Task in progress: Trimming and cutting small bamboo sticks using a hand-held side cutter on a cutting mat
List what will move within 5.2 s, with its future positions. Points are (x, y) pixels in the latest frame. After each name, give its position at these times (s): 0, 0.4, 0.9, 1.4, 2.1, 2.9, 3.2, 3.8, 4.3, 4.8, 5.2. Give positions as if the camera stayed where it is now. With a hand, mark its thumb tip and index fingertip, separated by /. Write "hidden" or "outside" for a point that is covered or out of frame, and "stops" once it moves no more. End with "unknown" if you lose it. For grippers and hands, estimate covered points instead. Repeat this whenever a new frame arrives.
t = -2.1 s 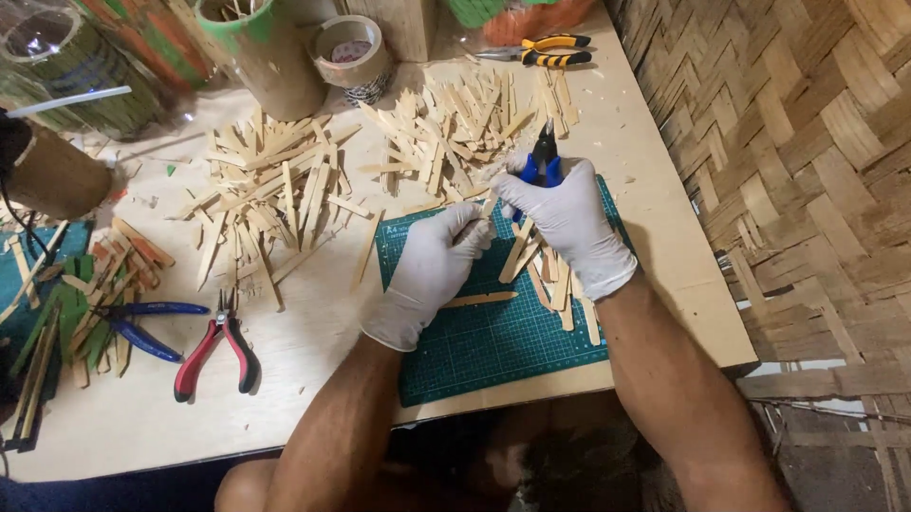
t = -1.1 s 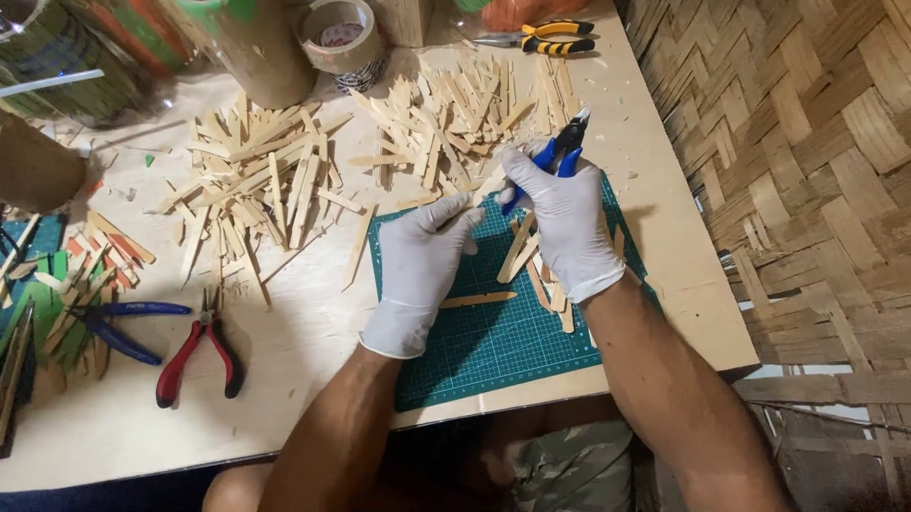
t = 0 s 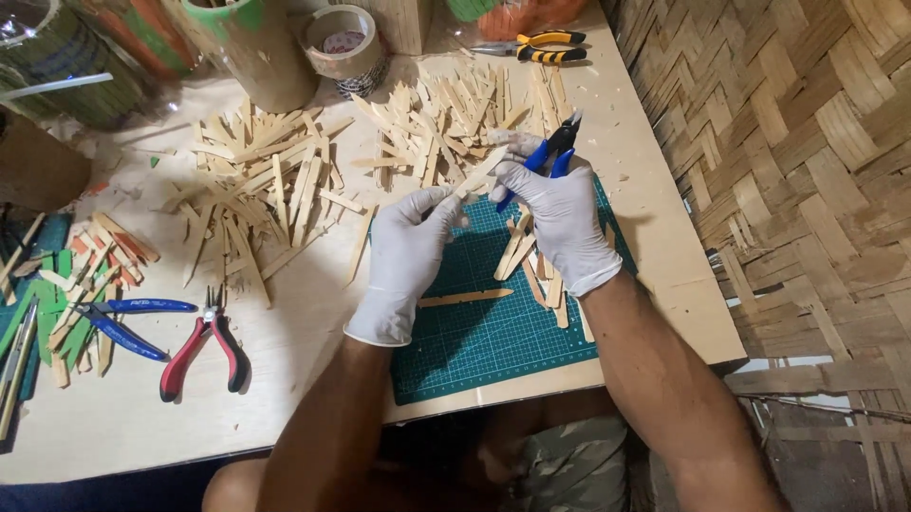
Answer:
blue-handled side cutter: (555, 149) (508, 177) (474, 204) (476, 205) (478, 203) (488, 208) (489, 209) (490, 210) (490, 210) (534, 168) (553, 153)
pale pointed bamboo stick: (480, 172) (451, 158) (456, 157) (460, 158) (468, 158) (465, 175) (471, 185) (471, 192) (467, 197) (468, 184) (481, 194)
left hand: (458, 202)/(463, 196) (435, 189)/(438, 177) (438, 186)/(441, 178) (436, 193)/(441, 183) (444, 195)/(445, 184) (439, 205)/(443, 187) (444, 210)/(446, 192) (446, 214)/(450, 200) (446, 213)/(458, 204) (445, 205)/(450, 196) (455, 221)/(457, 207)
right hand: (490, 162)/(501, 146) (467, 180)/(474, 175) (467, 206)/(466, 201) (464, 205)/(472, 216) (473, 204)/(487, 213) (477, 212)/(487, 195) (474, 211)/(493, 200) (469, 213)/(504, 208) (476, 201)/(503, 205) (486, 173)/(499, 169) (504, 163)/(518, 166)

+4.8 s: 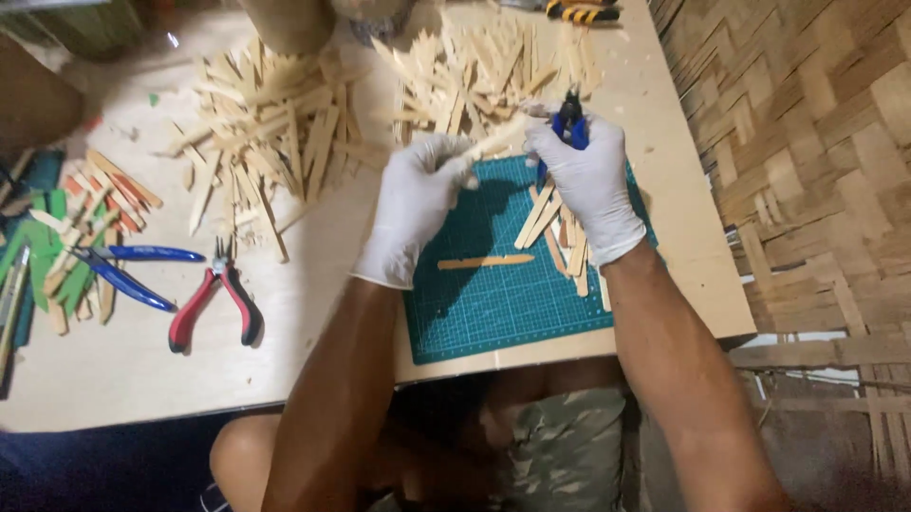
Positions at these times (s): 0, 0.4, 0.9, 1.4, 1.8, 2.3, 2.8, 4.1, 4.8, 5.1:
blue-handled side cutter: (569, 125) (588, 111) (547, 126) (542, 127) (565, 118) (540, 116) (521, 71) (576, 77) stops
pale pointed bamboo stick: (498, 139) (510, 152) (486, 133) (491, 134) (519, 134) (499, 133) (457, 103) (498, 113) (509, 120) (512, 121)
pale pointed bamboo stick: hidden hidden (479, 133) (483, 131) (467, 127) (434, 109) (455, 97) stops
left hand: (473, 160)/(478, 152) (482, 178)/(484, 164) (495, 176)/(479, 166) (497, 173)/(491, 157) (475, 160)/(468, 142) (442, 145)/(432, 125) (462, 146)/(456, 131) (490, 172)/(477, 154) (503, 169)/(482, 136) (495, 163)/(487, 142)
right hand: (518, 128)/(532, 125) (536, 120)/(550, 123) (491, 146)/(507, 136) (494, 141)/(514, 139) (511, 128)/(524, 130) (484, 137)/(509, 144) (477, 87)/(485, 83) (520, 91)/(527, 70) (520, 83)/(538, 78) (519, 90)/(533, 79)

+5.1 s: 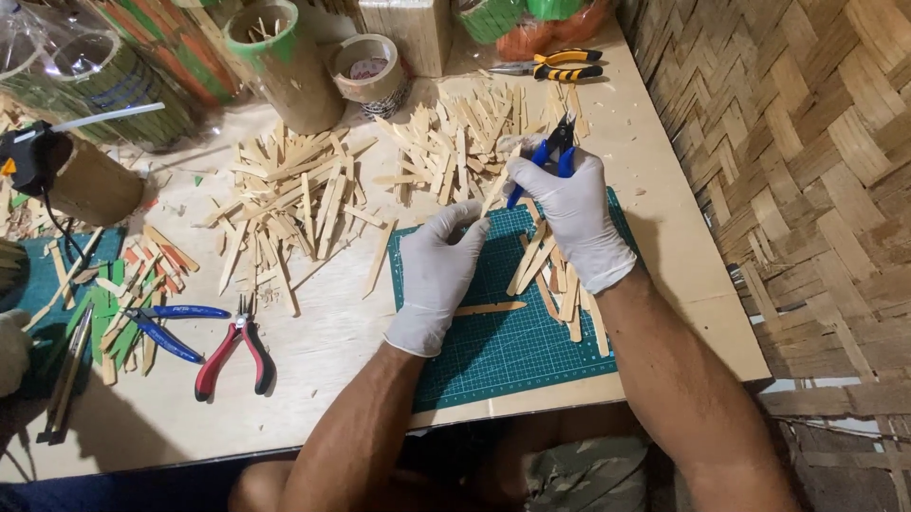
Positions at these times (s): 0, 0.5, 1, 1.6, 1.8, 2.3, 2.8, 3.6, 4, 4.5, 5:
blue-handled side cutter: (557, 146) (540, 162) (524, 178) (525, 174) (542, 159) (534, 176) (541, 159) (534, 154) stops
pale pointed bamboo stick: (498, 186) (491, 194) (480, 203) (473, 216) (472, 216) (452, 206) (451, 210) (404, 170) (409, 171) (414, 181) (424, 187)
left hand: (486, 224)/(478, 205) (490, 232)/(487, 217) (483, 229)/(479, 215) (484, 227)/(473, 220) (477, 225)/(470, 219) (457, 207)/(456, 209) (456, 213)/(454, 212) (421, 185)/(414, 177) (418, 192)/(408, 173) (414, 198)/(411, 183) (428, 203)/(430, 192)
right hand: (501, 161)/(514, 150) (492, 177)/(501, 171) (473, 190)/(486, 181) (488, 188)/(486, 182) (497, 174)/(496, 166) (515, 180)/(498, 163) (516, 146)/(502, 145) (518, 158)/(531, 155) (519, 154)/(524, 145) (518, 147)/(529, 132) (523, 149)/(528, 130)

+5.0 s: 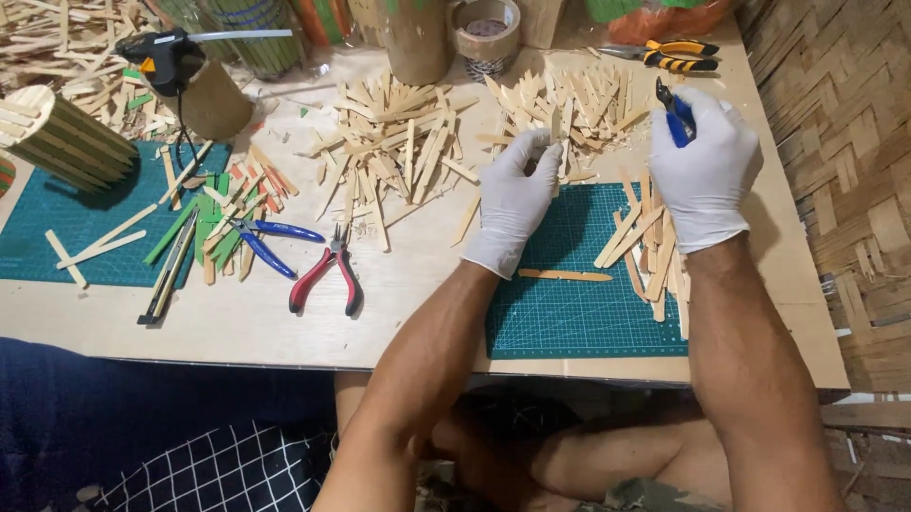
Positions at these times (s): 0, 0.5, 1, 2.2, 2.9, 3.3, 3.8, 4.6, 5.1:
blue-handled side cutter: (675, 114) (658, 120) (665, 130) (670, 135) (689, 125) (684, 128) (672, 123) (672, 123) (653, 132)
pale pointed bamboo stick: (555, 135) (561, 145) (570, 153) (588, 205) (597, 210) (598, 200) (604, 177) (598, 168) (605, 171)
left hand: (556, 151)/(559, 141) (568, 151)/(562, 137) (582, 156)/(571, 145) (591, 200)/(594, 184) (584, 232)/(589, 212) (581, 207)/(582, 207) (591, 190)/(593, 187) stops
right hand: (665, 111)/(676, 91) (643, 121)/(662, 95) (642, 131)/(658, 116) (654, 129)/(663, 116) (682, 119)/(689, 104) (672, 121)/(678, 107) (623, 140)/(638, 141) (626, 142)/(632, 136) (608, 149)/(620, 150)

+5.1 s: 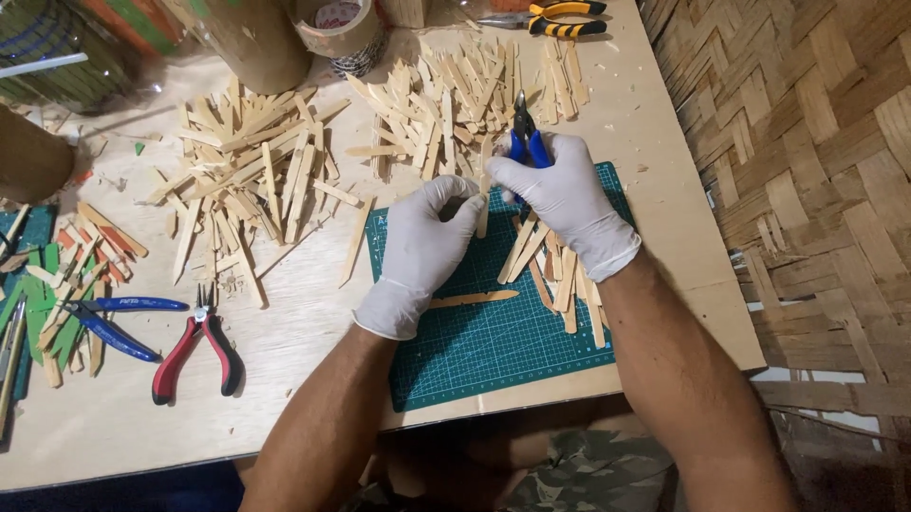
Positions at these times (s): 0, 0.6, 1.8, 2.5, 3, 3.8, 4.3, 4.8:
blue-handled side cutter: (525, 137) (524, 133) (529, 132) (520, 141) (477, 169) (469, 180) (512, 161) (650, 81)
pale pointed bamboo stick: (484, 188) (483, 164) (485, 175) (478, 192) (438, 130) (437, 154) (441, 162) (438, 151)
left hand: (475, 204)/(478, 201) (488, 211)/(474, 181) (493, 207)/(485, 194) (491, 204)/(480, 192) (443, 158)/(435, 156) (430, 152)/(427, 153) (449, 170)/(445, 165) (429, 187)/(436, 199)
right hand: (481, 163)/(496, 160) (480, 152)/(501, 162) (478, 152)/(498, 152) (464, 159)/(487, 163) (437, 198)/(453, 194) (441, 211)/(458, 215) (462, 180)/(476, 175) (620, 86)/(616, 99)

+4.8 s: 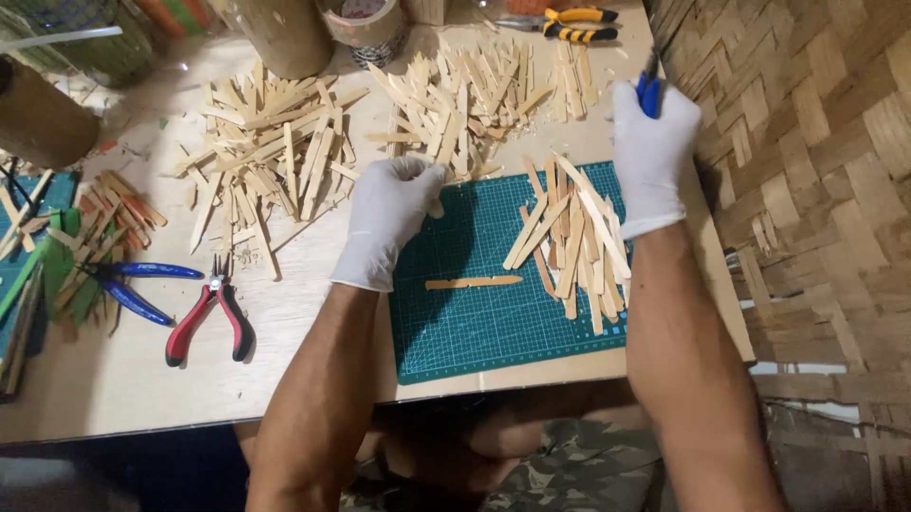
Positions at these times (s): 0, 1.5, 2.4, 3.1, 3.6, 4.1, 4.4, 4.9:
blue-handled side cutter: (649, 85) (573, 110) (581, 102) (579, 99) (589, 92) (589, 92) (567, 101) (490, 166)
tan notched bamboo stick: (474, 282) (473, 231) (481, 134) (484, 124) (493, 127) (487, 132) (473, 128) (464, 131)
left hand: (437, 171)/(444, 184) (437, 252)/(437, 252) (432, 124)/(459, 146) (425, 123)/(446, 137) (443, 136)/(448, 119) (461, 144)/(461, 127) (448, 135)/(450, 136) (433, 137)/(432, 140)
right hand: (621, 89)/(617, 101) (551, 97)/(552, 116) (519, 112)/(529, 124) (530, 108)/(530, 99) (532, 101)/(539, 99) (531, 103)/(539, 99) (522, 112)/(528, 109) (473, 171)/(475, 175)

